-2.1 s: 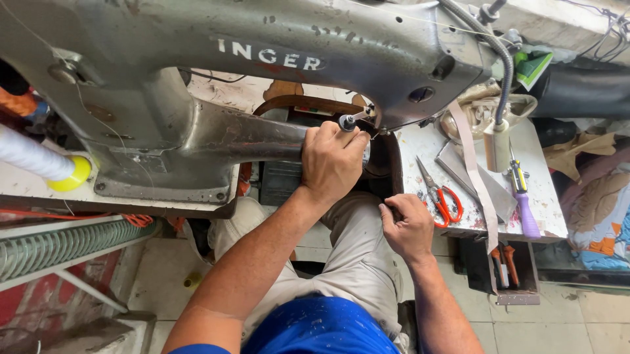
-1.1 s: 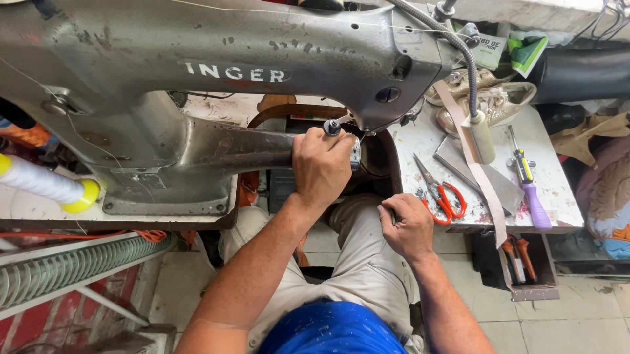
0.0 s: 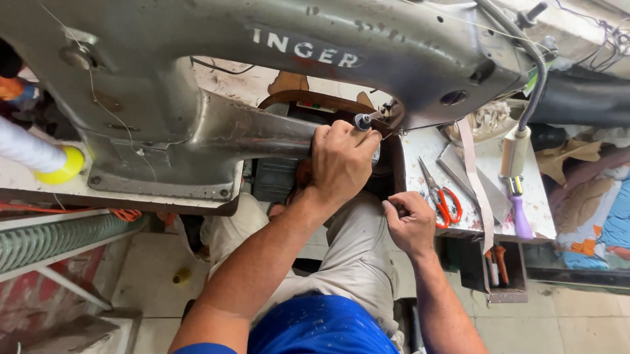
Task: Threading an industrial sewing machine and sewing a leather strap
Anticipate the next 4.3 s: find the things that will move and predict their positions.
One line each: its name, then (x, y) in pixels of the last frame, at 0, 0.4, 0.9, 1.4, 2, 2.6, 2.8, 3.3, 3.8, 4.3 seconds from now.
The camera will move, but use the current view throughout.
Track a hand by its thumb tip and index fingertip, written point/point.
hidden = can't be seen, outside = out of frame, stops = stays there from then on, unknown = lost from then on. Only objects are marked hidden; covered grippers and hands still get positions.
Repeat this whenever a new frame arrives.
thin white sewing thread: (385, 137) (386, 136) (389, 136) (389, 136) (389, 136) (389, 136) (390, 136) (392, 141) (403, 139) (380, 154)
left hand: (371, 135)/(377, 139) (369, 136)/(377, 139) (370, 137)/(382, 138) (372, 136)/(380, 139) (373, 137)/(378, 140) (373, 137)/(379, 141) (374, 137)/(382, 141) (380, 137)/(384, 143) (386, 136)/(395, 137) (373, 146)/(381, 146)
right hand: (386, 200)/(389, 200) (385, 199)/(388, 198) (387, 201)/(390, 201) (389, 200)/(392, 201) (389, 201)/(392, 203) (388, 201)/(391, 203) (386, 202)/(390, 204) (390, 149)/(408, 134) (412, 142)/(428, 143) (389, 157)/(389, 170)

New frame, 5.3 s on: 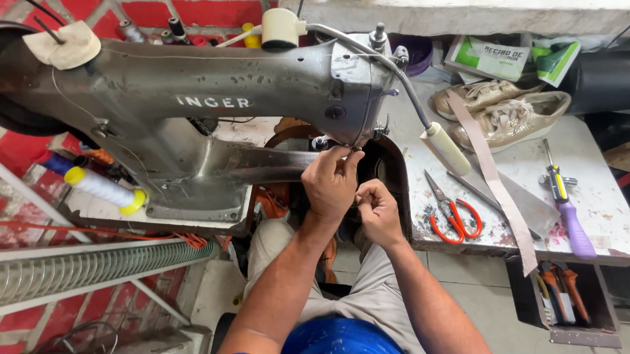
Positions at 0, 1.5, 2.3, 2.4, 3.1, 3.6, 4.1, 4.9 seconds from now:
thin white sewing thread: (356, 179) (358, 175) (350, 159) (345, 159) hidden hidden hidden hidden
left hand: (360, 152)/(347, 152) (351, 155)/(354, 156) (346, 163)/(348, 164) (340, 165)/(343, 166) (371, 139)/(366, 133) (382, 133)/(370, 139) (392, 127)/(378, 134) (389, 152)/(377, 133)
right hand: (361, 194)/(359, 197) (356, 196)/(356, 201) (355, 162)/(352, 161) (350, 156)/(350, 156) (358, 160)/(363, 171) (360, 163)/(371, 182) (356, 161)/(366, 184) (354, 164)/(363, 187)

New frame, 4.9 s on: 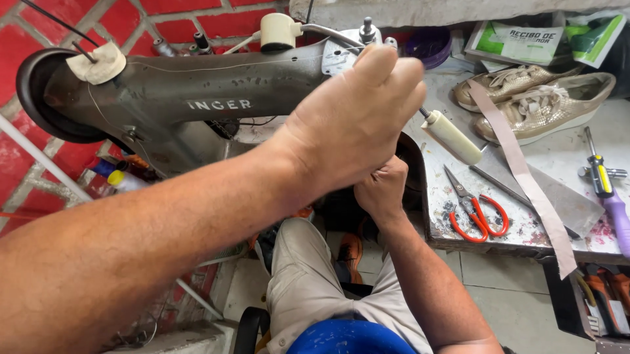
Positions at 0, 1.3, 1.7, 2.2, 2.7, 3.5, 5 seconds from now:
thin white sewing thread: hidden (377, 157) (365, 155) (368, 150) (368, 147) (367, 148) (372, 161)
left hand: (383, 134)/(372, 116) (285, 141)/(289, 131) (307, 168)/(307, 159) (350, 145)/(357, 150) (353, 141)/(357, 142) (357, 140)/(358, 140) (313, 142)/(316, 120)
right hand: (359, 152)/(369, 175) (373, 170)/(381, 157) (369, 163)/(367, 165) (367, 165)/(365, 170) (366, 163)/(365, 168) (365, 164)/(363, 169) (394, 150)/(398, 164)

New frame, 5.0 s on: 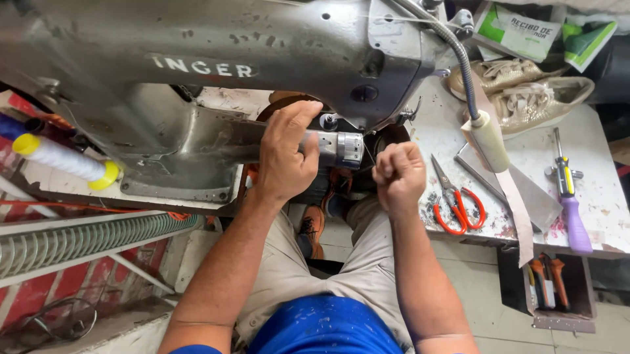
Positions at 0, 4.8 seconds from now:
right hand: (397, 146)/(399, 161) (374, 175)/(392, 147)

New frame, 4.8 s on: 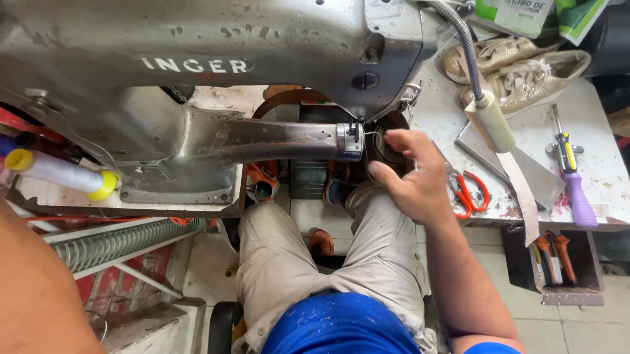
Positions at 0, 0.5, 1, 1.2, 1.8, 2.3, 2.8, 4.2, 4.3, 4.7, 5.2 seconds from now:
long pale pink leather strap: (509, 165) (509, 165) (509, 165) (509, 165) (502, 107) (311, 249) (260, 273) (341, 216) (339, 216) (344, 211) (383, 204)
thin white sewing thread: (375, 137) (390, 145) (370, 146) stops
right hand: (376, 161)/(392, 132) (423, 153)/(420, 155) (439, 204)/(452, 193) (458, 206)/(462, 196) (511, 143)/(515, 127) (344, 288)/(346, 277) (287, 151)/(301, 123) (351, 222)/(356, 210) (355, 226)/(361, 195) (351, 210)/(359, 188) (427, 177)/(445, 171)

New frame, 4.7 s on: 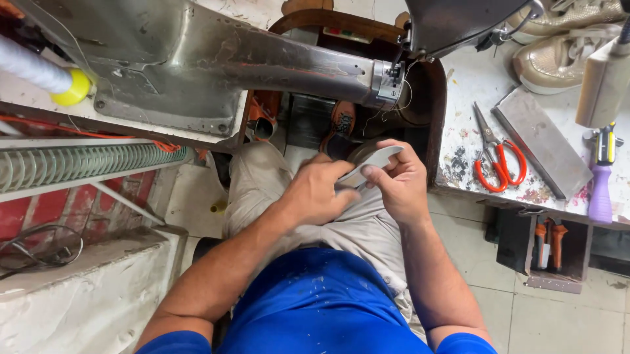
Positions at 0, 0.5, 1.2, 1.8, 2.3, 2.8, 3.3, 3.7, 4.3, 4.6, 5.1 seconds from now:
long pale pink leather strap: (362, 167) (411, 167) (319, 176) (322, 151) (330, 103) (352, 115) (364, 116) (380, 135) (376, 138) (372, 133) (375, 129)
left hand: (359, 197)/(354, 171) (337, 201)/(345, 192) (282, 164)/(291, 155) (300, 123)/(297, 105) (343, 120)/(315, 64) (335, 36)/(337, 18) (374, 42)/(376, 29) (393, 48)/(386, 45) (390, 42)/(381, 58) (381, 58)/(388, 54) (380, 86)/(391, 87)
right hand: (368, 167)/(382, 144) (464, 144)/(488, 141) (356, 197)/(362, 178) (350, 196)/(356, 178) (357, 176)/(359, 160) (382, 184)/(382, 157) (365, 147)/(379, 122) (382, 134)/(399, 111) (380, 131)/(399, 109) (381, 127)/(400, 105) (395, 96)/(406, 83)

